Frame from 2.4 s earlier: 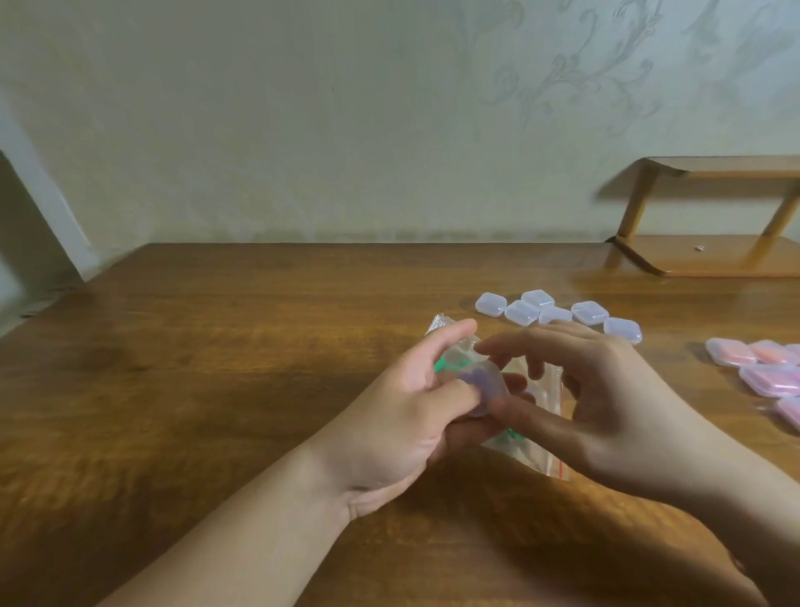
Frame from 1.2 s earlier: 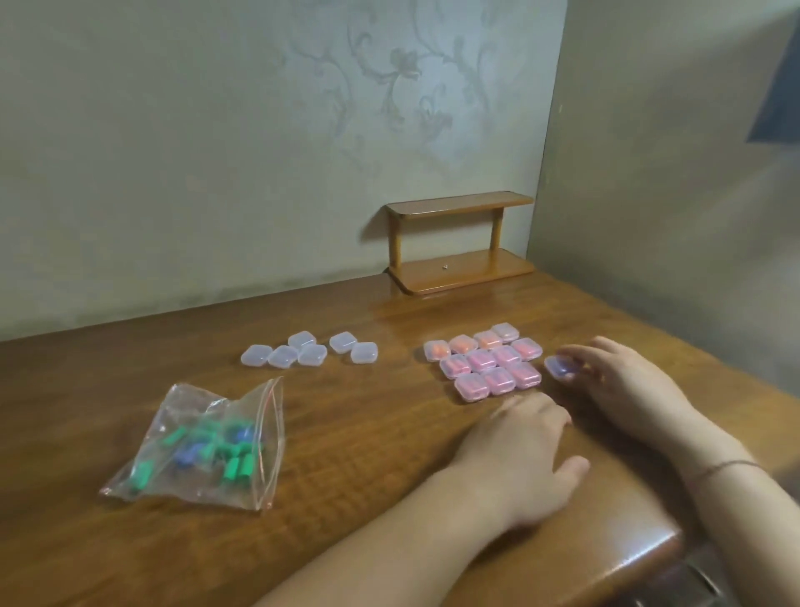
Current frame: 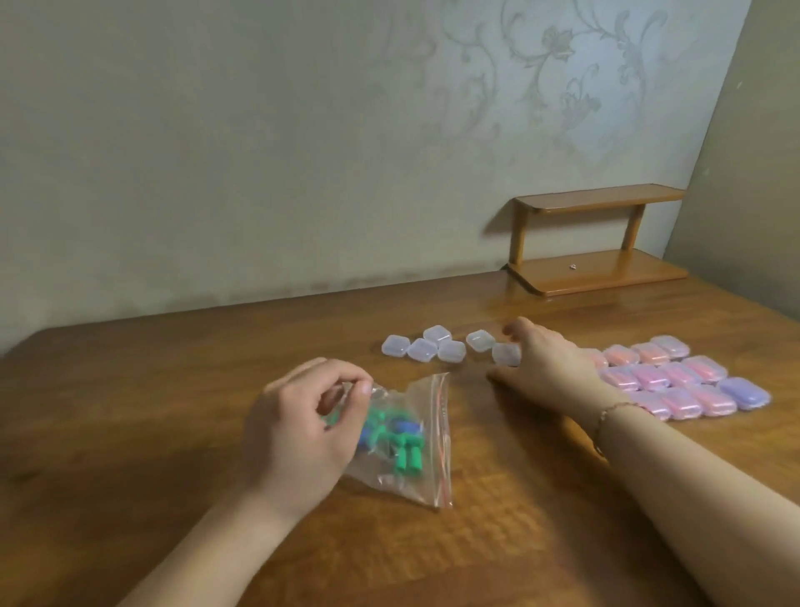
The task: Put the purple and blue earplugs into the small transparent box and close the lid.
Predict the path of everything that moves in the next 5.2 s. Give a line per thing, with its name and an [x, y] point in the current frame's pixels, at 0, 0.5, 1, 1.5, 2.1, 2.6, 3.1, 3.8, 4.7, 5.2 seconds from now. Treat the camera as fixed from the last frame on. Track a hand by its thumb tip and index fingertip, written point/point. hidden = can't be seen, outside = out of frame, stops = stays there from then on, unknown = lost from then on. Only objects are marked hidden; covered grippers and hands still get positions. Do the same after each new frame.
small transparent box: [506, 354] [351, 381] [358, 388] [362, 393] [318, 359] [305, 361] [321, 369] [362, 387] [308, 373] [314, 376]
clear zip bag of earplugs: [394, 438] [394, 438] [394, 438] [394, 438] [394, 438] [378, 440] [353, 446] [353, 446] [365, 431] [359, 431]
blue foam earplug: [405, 427] [405, 427] [405, 427] [405, 427] [405, 427] [405, 427] [448, 388] [354, 404] [318, 383] [323, 386]
left hand: [366, 381]/[372, 388] [320, 360]/[380, 366] [341, 383]/[385, 371] [347, 394]/[389, 383] [313, 366]/[344, 350] [305, 369]/[324, 352] [313, 374]/[340, 362] [352, 398]/[381, 377] [301, 381]/[323, 374] [308, 386]/[330, 379]
right hand: [484, 365]/[501, 325] [345, 403]/[357, 375] [375, 402]/[388, 400] [377, 399]/[385, 406] [440, 362]/[437, 373] [422, 405]/[405, 413] [451, 382]/[455, 385] [364, 401]/[376, 405] [376, 437]/[368, 409] [353, 436]/[360, 411]

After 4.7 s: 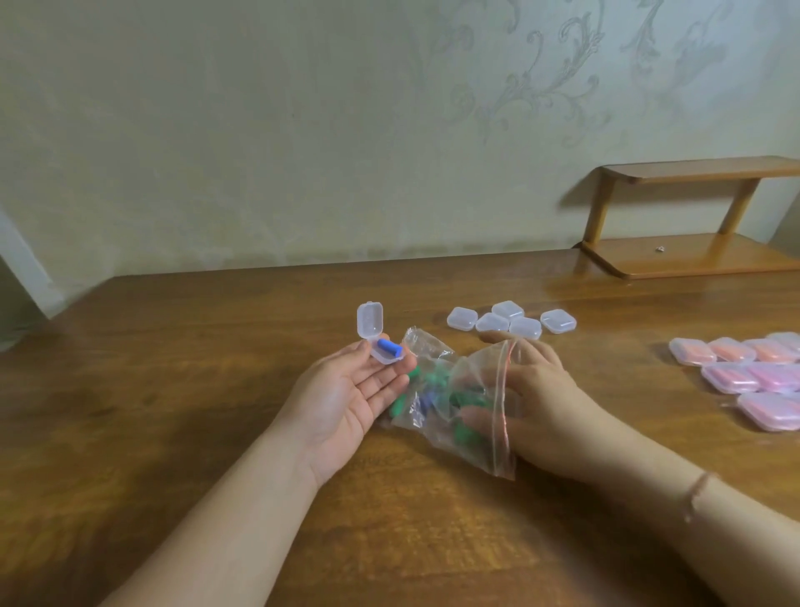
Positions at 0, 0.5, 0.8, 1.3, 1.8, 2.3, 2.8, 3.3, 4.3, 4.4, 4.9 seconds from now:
small transparent box: [379, 337] [385, 341] [389, 340] [392, 338] [395, 336] [396, 335] [450, 358] [456, 360] [464, 373] [465, 373] [473, 363]
clear zip bag of earplugs: [455, 403] [449, 402] [454, 402] [460, 400] [462, 398] [499, 432] stops
blue foam earplug: [390, 348] [395, 352] [397, 352] [400, 349] [402, 348] [402, 347] [462, 371] [458, 378] [462, 378] [458, 376] [466, 365]
blue foam earplug: [429, 400] [429, 400] [438, 410] [454, 394] [462, 389] [525, 372] [480, 351] [471, 371] [473, 374] [470, 370] [480, 361]
left hand: [372, 344]/[395, 340] [381, 350]/[403, 345] [381, 349]/[404, 344] [380, 347]/[405, 340] [384, 344]/[406, 336] [382, 341]/[407, 334] [436, 369]/[469, 348] [442, 373]/[471, 353] [456, 369]/[482, 343] [466, 386]/[465, 332] [483, 387]/[486, 343]
right hand: [455, 412]/[444, 380] [430, 408]/[433, 382] [434, 413]/[438, 395] [446, 407]/[454, 390] [459, 403]/[458, 383] [519, 384]/[522, 374] [483, 360]/[464, 321] [475, 382]/[459, 363] [479, 395]/[460, 359] [482, 383]/[464, 341] [484, 357]/[484, 357]

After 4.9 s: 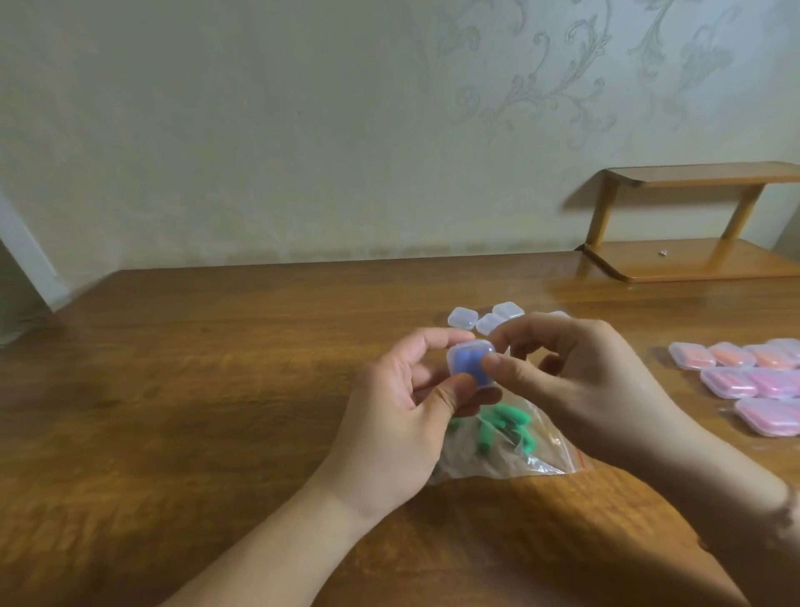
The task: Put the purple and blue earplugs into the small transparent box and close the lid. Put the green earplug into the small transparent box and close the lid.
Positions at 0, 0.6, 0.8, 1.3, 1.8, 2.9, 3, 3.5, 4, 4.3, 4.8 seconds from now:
small transparent box: [472, 363] outside outside outside outside hidden hidden hidden hidden hidden hidden
small transparent box: [559, 317] [559, 317] [559, 317] [559, 317] [559, 317] [457, 371] [450, 369] [480, 358] [447, 367] stops
left hand: [481, 387]/[486, 343] outside outside outside outside [448, 333]/[497, 348] [438, 337]/[486, 352] [426, 329]/[487, 344] [461, 376]/[476, 346] [466, 380]/[476, 350] [459, 382]/[472, 354]
right hand: [483, 357]/[484, 357] outside outside outside outside [466, 390]/[467, 361] [461, 380]/[475, 367] [470, 366]/[468, 324] [466, 376]/[479, 374] stops

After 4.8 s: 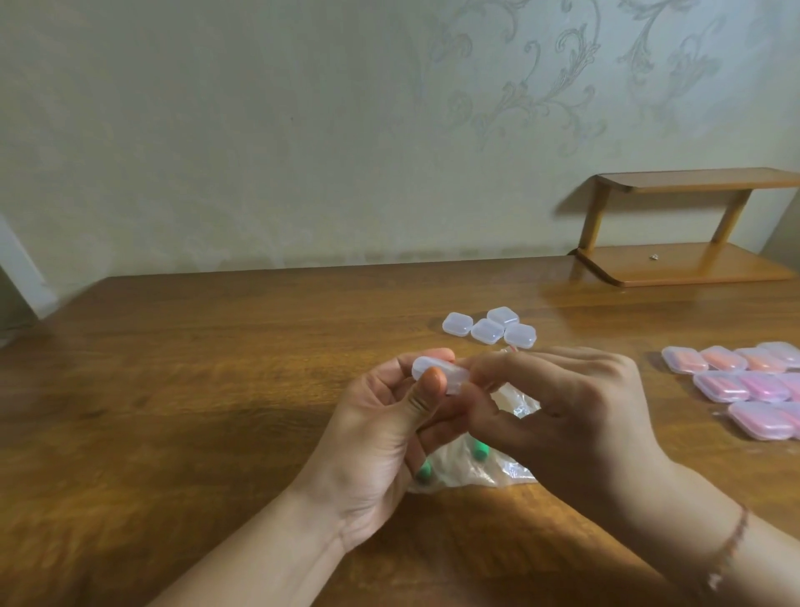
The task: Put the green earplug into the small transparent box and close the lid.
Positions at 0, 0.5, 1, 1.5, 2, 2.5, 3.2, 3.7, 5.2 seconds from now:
small transparent box: [441, 374] [443, 377] [459, 384] [403, 360] [416, 369] [455, 381] [446, 380] [431, 378] [471, 415]
green foam earplug: hidden hidden hidden hidden [529, 390] [472, 404] [447, 404] [433, 397] [468, 437]
left hand: [454, 391]/[466, 361] [454, 389]/[467, 358] [468, 408]/[501, 372] [393, 342]/[427, 334] [402, 348]/[439, 344] [437, 370]/[481, 365] [434, 368]/[472, 355] [416, 350]/[448, 345] [448, 367]/[506, 381]
right hand: [461, 379]/[470, 381] [461, 381]/[473, 380] [511, 327]/[502, 315] [536, 416]/[514, 406] [539, 384]/[526, 390] [480, 389]/[434, 391] [450, 423]/[451, 409] [547, 401]/[545, 402] [492, 462]/[481, 421]

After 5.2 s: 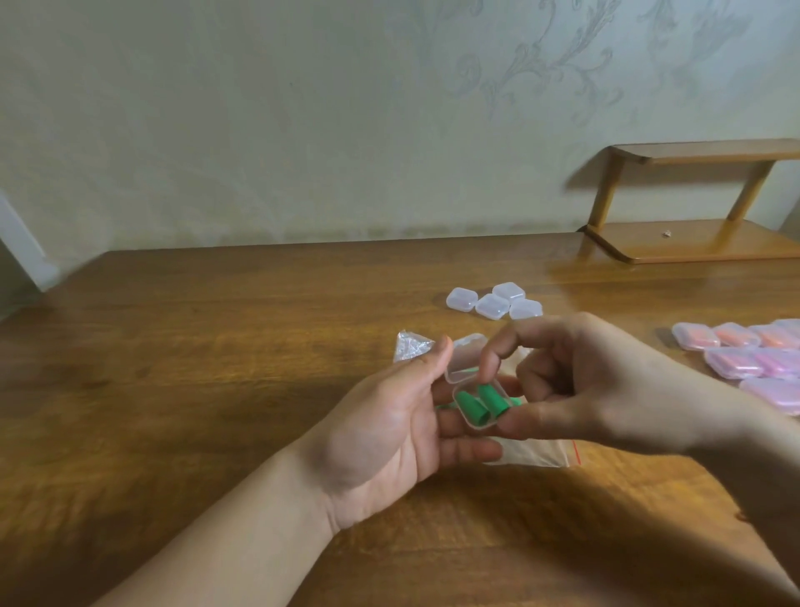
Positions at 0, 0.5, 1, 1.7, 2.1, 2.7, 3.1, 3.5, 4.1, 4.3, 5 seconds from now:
small transparent box: [475, 386] [469, 385] [464, 386] [469, 353] [731, 350] outside outside stops
small transparent box: [526, 310] [526, 310] [526, 310] [526, 310] [526, 310] [526, 310] [526, 310] [528, 310] [446, 345] [445, 338] [431, 316]
green foam earplug: [471, 407] [465, 404] [461, 391] [460, 358] hidden hidden hidden hidden hidden hidden hidden
green foam earplug: [492, 399] [483, 399] [474, 387] [475, 355] hidden hidden hidden hidden hidden hidden hidden
left hand: [452, 335]/[512, 352] [447, 339]/[507, 358] [468, 400]/[489, 353] [478, 386]/[469, 310] [491, 393]/[502, 375] [559, 433]/[562, 409] [562, 429]/[567, 409] [452, 353]/[461, 360] [425, 302]/[487, 317] [447, 329]/[471, 318] [421, 316]/[452, 303]
right hand: [496, 432]/[485, 390] [493, 407]/[493, 399] [508, 339]/[501, 338] [483, 345]/[473, 349] [753, 344]/[728, 329] outside [763, 355]/[789, 368] [517, 318]/[535, 294] [458, 357]/[452, 316] [433, 376]/[443, 314] [463, 326]/[461, 294]

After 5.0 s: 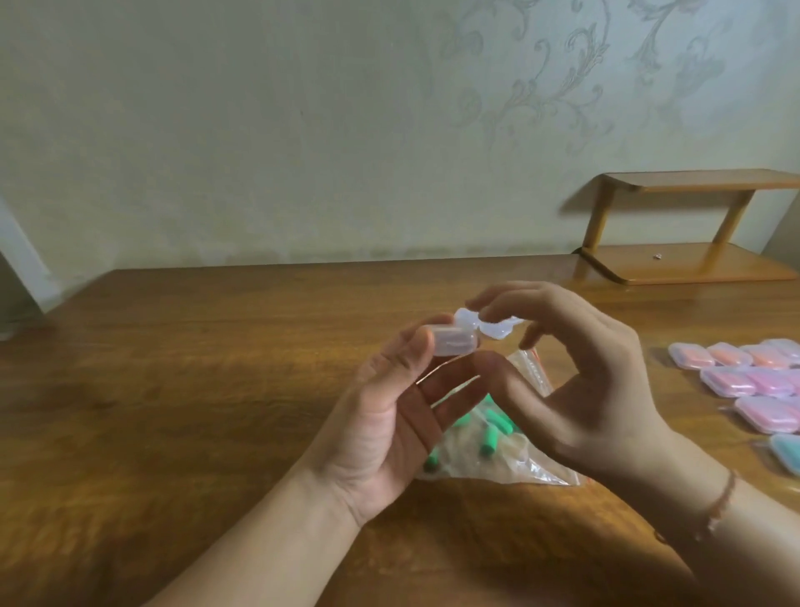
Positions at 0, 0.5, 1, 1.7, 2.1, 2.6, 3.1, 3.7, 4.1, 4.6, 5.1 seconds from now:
small transparent box: [450, 339] [447, 349] [446, 350] [450, 347] [468, 356] [428, 350] [448, 360] [445, 365] [437, 367] [438, 371] [445, 371]
green foam earplug: hidden hidden hidden hidden hidden hidden [552, 353] [442, 374] [445, 388] stops
green foam earplug: hidden hidden hidden hidden hidden hidden hidden hidden hidden [493, 415] [496, 358]
left hand: [446, 341]/[469, 327] [469, 374]/[464, 326] [468, 373]/[466, 336] [470, 369]/[467, 329] [483, 377]/[482, 325] [444, 361]/[444, 330] [442, 372]/[463, 340] [467, 377]/[460, 325] [438, 368]/[444, 328] [436, 345]/[446, 336] [430, 341]/[449, 336]
right hand: [481, 349]/[478, 319] [467, 355]/[477, 354] [467, 351]/[471, 357] [466, 343]/[474, 352] [516, 289]/[516, 298] [527, 420]/[528, 415] [556, 352]/[557, 349] [466, 373]/[474, 371] [532, 415]/[520, 406] [513, 410]/[513, 418] [506, 362]/[500, 350]

